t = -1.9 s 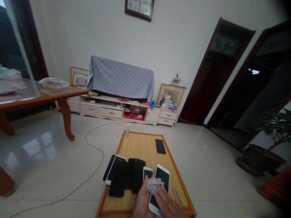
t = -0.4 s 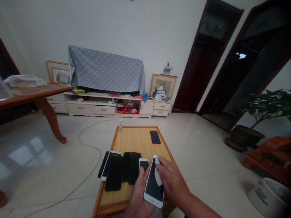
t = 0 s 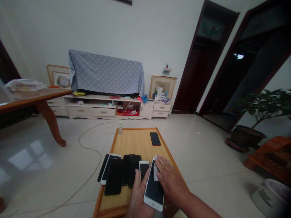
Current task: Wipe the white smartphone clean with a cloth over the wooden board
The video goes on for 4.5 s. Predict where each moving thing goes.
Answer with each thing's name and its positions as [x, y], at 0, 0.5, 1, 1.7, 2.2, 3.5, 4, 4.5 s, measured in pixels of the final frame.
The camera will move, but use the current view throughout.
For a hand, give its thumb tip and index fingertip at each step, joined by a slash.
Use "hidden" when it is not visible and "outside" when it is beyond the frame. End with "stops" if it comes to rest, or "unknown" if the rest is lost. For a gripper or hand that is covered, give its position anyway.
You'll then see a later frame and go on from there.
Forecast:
white smartphone: [156, 184] [155, 185] [147, 176] [143, 173] [151, 182] [153, 180] [157, 184] [143, 179]
white wiping cloth: [156, 170] [145, 175] [152, 177] [150, 187] [150, 167] [160, 164] [161, 166] hidden
left hand: [141, 171]/[155, 165] [140, 172]/[152, 167] [144, 171]/[153, 166] [136, 169]/[144, 165] [136, 172]/[150, 166] [147, 170]/[155, 164] [153, 176]/[150, 165] [135, 170]/[144, 164]
right hand: [158, 181]/[153, 165] [148, 178]/[144, 168] [153, 195]/[151, 183] [154, 203]/[150, 190] [148, 178]/[146, 163] [161, 161]/[160, 154] [163, 161]/[163, 155] unknown

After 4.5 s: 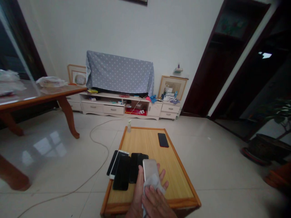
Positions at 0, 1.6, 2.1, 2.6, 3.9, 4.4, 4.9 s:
white smartphone: [151, 179] [155, 182] hidden hidden [153, 176] [155, 175] [157, 174]
white wiping cloth: hidden [145, 196] [143, 192] [147, 186] hidden [145, 196] [163, 181]
left hand: [144, 169]/[152, 164] [147, 168]/[160, 165] unknown

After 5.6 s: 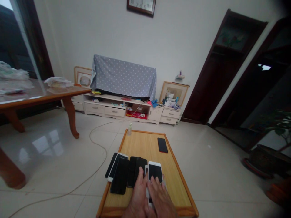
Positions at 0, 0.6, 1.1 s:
white smartphone: [156, 182] [161, 190] [159, 185]
white wiping cloth: [163, 183] [169, 172] [169, 169]
right hand: [149, 203]/[151, 182] [153, 186]/[156, 167] [153, 190]/[156, 168]

